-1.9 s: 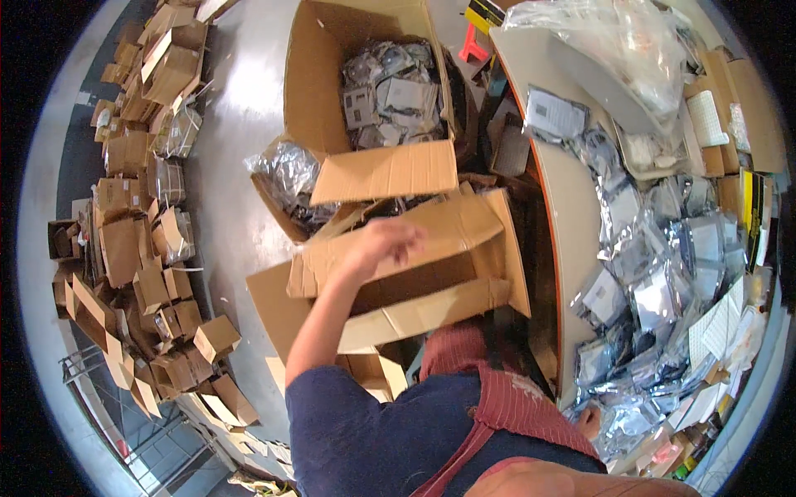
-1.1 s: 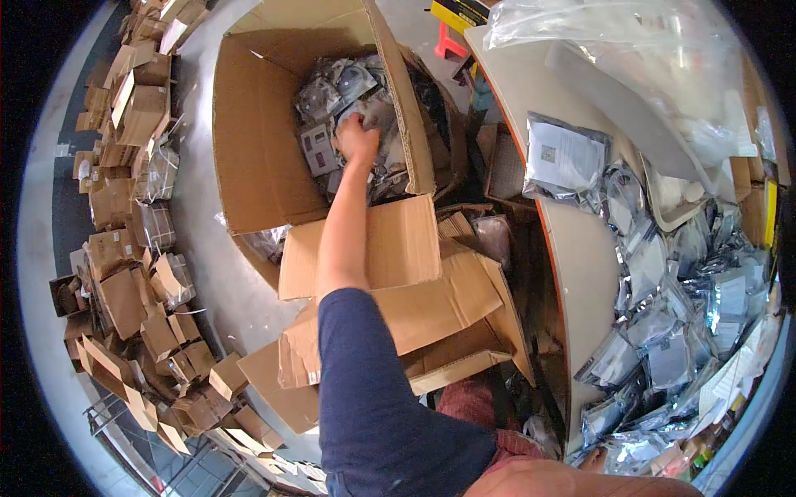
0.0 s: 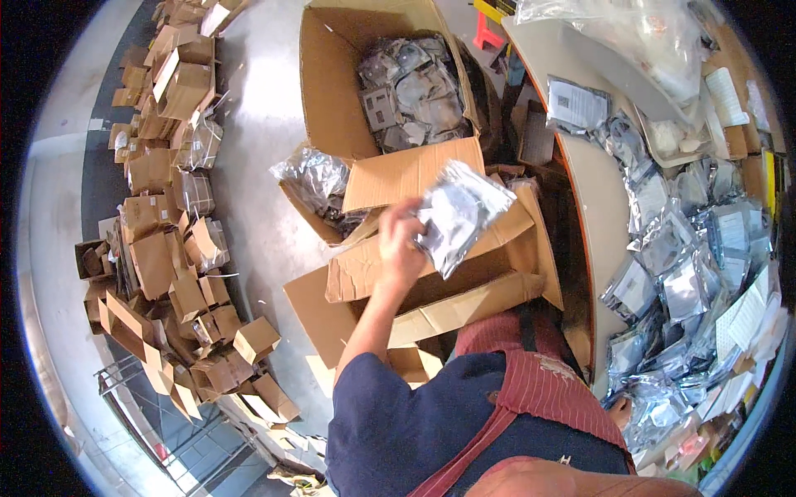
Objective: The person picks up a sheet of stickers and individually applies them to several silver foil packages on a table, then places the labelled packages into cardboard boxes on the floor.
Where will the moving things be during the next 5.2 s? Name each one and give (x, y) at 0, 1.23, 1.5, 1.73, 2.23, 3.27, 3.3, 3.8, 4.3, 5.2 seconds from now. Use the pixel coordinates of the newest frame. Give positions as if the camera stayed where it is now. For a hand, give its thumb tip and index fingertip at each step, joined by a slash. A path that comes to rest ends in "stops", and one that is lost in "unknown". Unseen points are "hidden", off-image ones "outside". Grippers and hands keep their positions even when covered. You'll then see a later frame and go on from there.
silver foil package with dark ring part: (460, 214) (516, 308) (501, 284) (527, 257) stops
long open cardboard box: (435, 283) (435, 283) (432, 296) (430, 289) (426, 276) (457, 246) (452, 247) (449, 258) (466, 283) (501, 292)
left hand: (428, 231)/(422, 230) (499, 334)/(512, 308) (506, 339)/(515, 321) (506, 339)/(507, 311) (499, 309)/(503, 286) (495, 313)/(497, 288) (487, 314)/(488, 291) (468, 317)/(460, 307) (506, 274)/(500, 259) (551, 224)/(551, 199)
right hand: (624, 395)/(627, 396) (624, 399)/(625, 399) (621, 398)/(619, 401) (616, 395)/(615, 398) (611, 392)/(610, 396) (617, 395)/(614, 398) (616, 395)/(615, 397) (614, 389)/(613, 393) (607, 401)/(609, 403) (612, 401)/(617, 399)

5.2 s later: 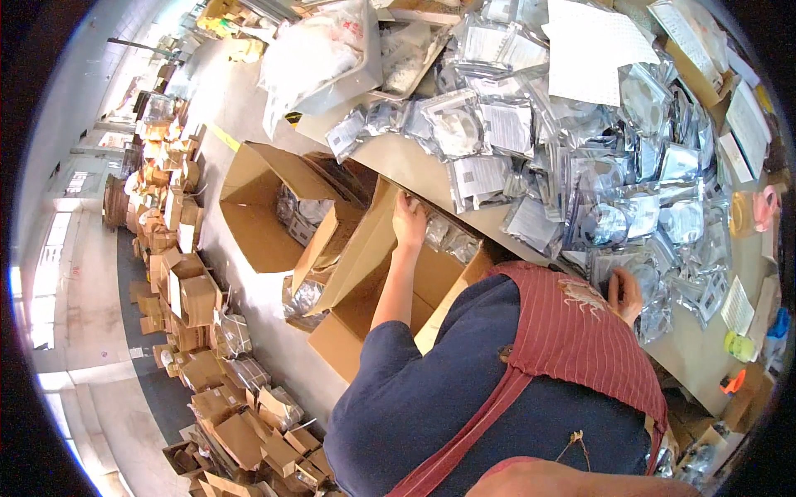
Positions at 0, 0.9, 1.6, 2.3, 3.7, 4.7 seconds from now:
long open cardboard box: (392, 273) (441, 239) stops
white sticker sheets: (592, 50) (592, 50) (589, 50) (649, 91) (624, 202) (645, 203)
left hand: (416, 206)/(402, 192) (415, 148)/(409, 132) (576, 43)/(539, 15) (634, 101)/(641, 79) (578, 157)/(576, 115) (609, 200)/(612, 192)
right hand: (617, 277)/(619, 270) (622, 292)/(625, 286) (627, 297)/(631, 291) (661, 263)/(658, 243) (671, 231)/(674, 221) (674, 236)/(679, 220)

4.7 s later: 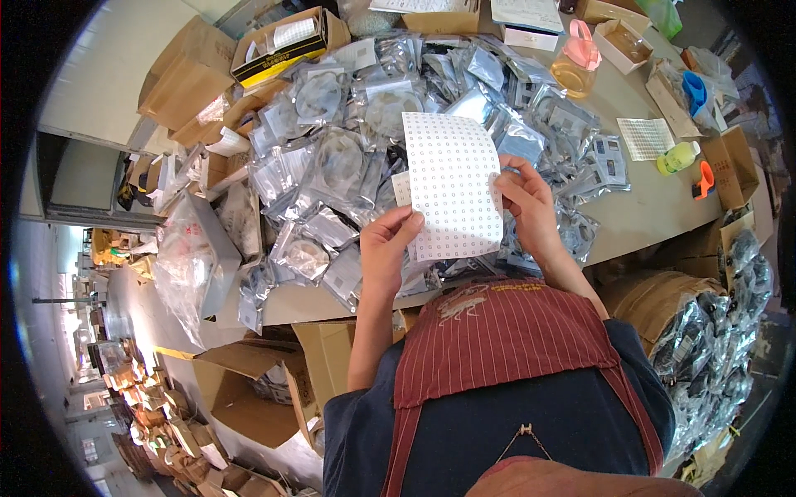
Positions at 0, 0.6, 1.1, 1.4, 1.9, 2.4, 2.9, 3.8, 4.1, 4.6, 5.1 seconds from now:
white sticker sheets: (453, 186) (451, 193) (445, 190) (446, 188) (441, 197) (445, 222) (428, 230) (460, 218) (457, 222) (452, 237) (447, 253)
left hand: (419, 220)/(420, 208) (401, 204)/(414, 196) (410, 208)/(416, 199) (410, 207)/(415, 199) (415, 205)/(423, 201) (413, 204)/(438, 207) (361, 207)/(370, 205) (442, 239)/(444, 218) (442, 244)/(446, 214) (418, 227)/(421, 221) (417, 230)/(419, 223)
right hand: (502, 181)/(498, 162) (495, 197)/(493, 166) (490, 204)/(484, 170) (494, 200)/(491, 166) (459, 242)/(451, 183) (453, 257)/(455, 189) (480, 223)/(485, 172) (467, 211)/(480, 162) (466, 211)/(482, 163) (486, 221)/(473, 184) (488, 239)/(480, 233)

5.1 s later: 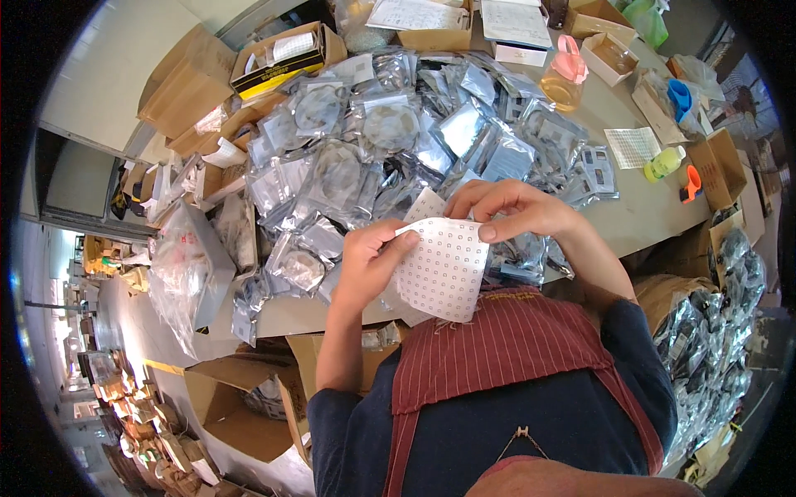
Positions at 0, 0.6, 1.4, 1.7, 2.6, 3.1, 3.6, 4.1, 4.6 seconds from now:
white sticker sheets: (443, 261) (442, 212) (450, 229) (449, 224) (448, 237) (466, 233) (480, 255) (470, 216) (461, 209)
left hand: (414, 238)/(416, 232) (409, 223)/(408, 212) (420, 221)/(417, 221) (421, 224)/(415, 223) (419, 217)/(422, 208) (443, 245)/(444, 212) (458, 277)/(464, 245) (431, 226)/(440, 208) (438, 221)/(436, 225)
right hand: (484, 243)/(476, 239) (465, 198)/(464, 188) (478, 216)/(481, 207) (478, 207)/(483, 199) (474, 213)/(486, 208) (551, 153)/(560, 146) (516, 235)/(498, 220) (495, 251)/(495, 212) (489, 220)/(483, 188)

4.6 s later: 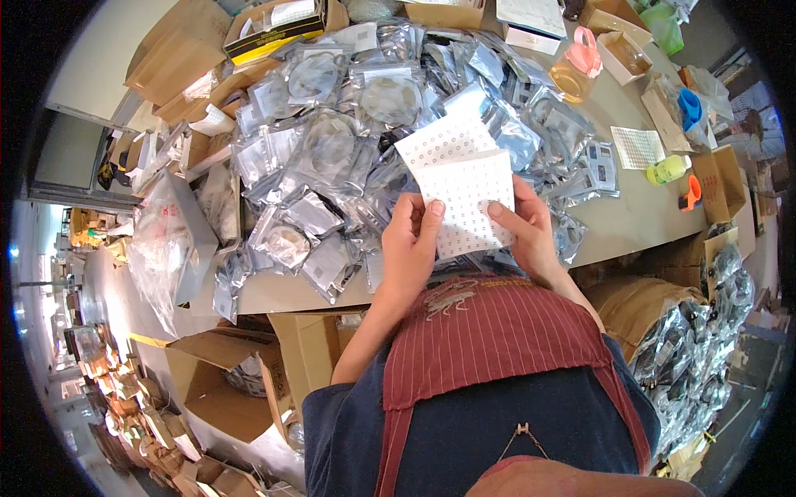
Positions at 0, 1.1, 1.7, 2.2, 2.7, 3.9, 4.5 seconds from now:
white sticker sheets: (463, 193) (457, 193) (455, 198) (454, 218) (458, 229) (403, 180) (465, 205)
left hand: (437, 204)/(434, 207) (434, 210)/(432, 215) (430, 218)/(426, 222) (452, 217)/(445, 209) (423, 207)/(423, 203) (350, 165)/(357, 151) (417, 158)/(428, 136)
right hand: (492, 207)/(487, 172) (486, 205)/(484, 174) (495, 200)/(487, 189) (468, 225)/(463, 213) (489, 215)/(488, 214) (588, 169)/(583, 152) (508, 201)/(501, 196)

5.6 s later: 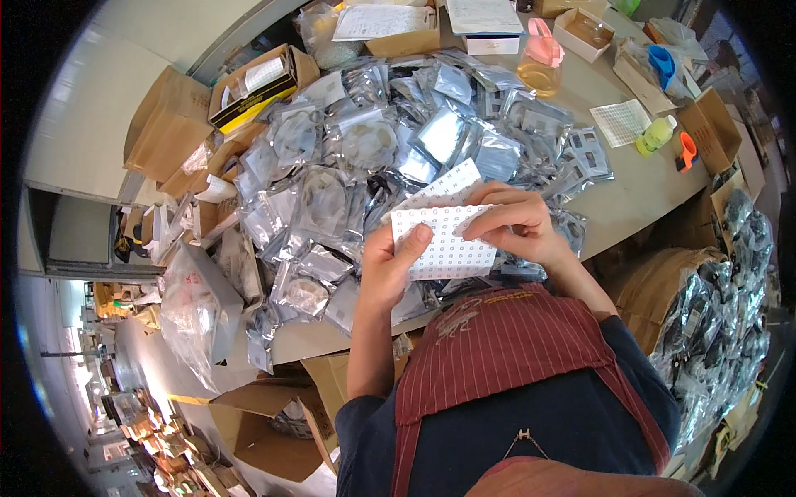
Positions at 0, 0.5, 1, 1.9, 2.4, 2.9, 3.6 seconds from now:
white sticker sheets: (443, 234) (436, 226) (453, 249) (461, 256) (412, 257) (417, 241) (430, 247)
silver foil package with label: (587, 154) (587, 154) (587, 154) (587, 154) (584, 151) (603, 178) (604, 173)
left hand: (427, 231)/(436, 212) (421, 239)/(420, 232) (441, 260)/(438, 241) (445, 261)/(443, 255) (392, 260)/(392, 253) (392, 249)/(392, 243) (404, 250)/(405, 243)
right hand: (484, 236)/(473, 235) (499, 194)/(494, 184) (484, 216)/(482, 202) (498, 215)/(497, 205) (580, 181)/(606, 139) (609, 180)/(636, 166) (614, 165)/(613, 170)

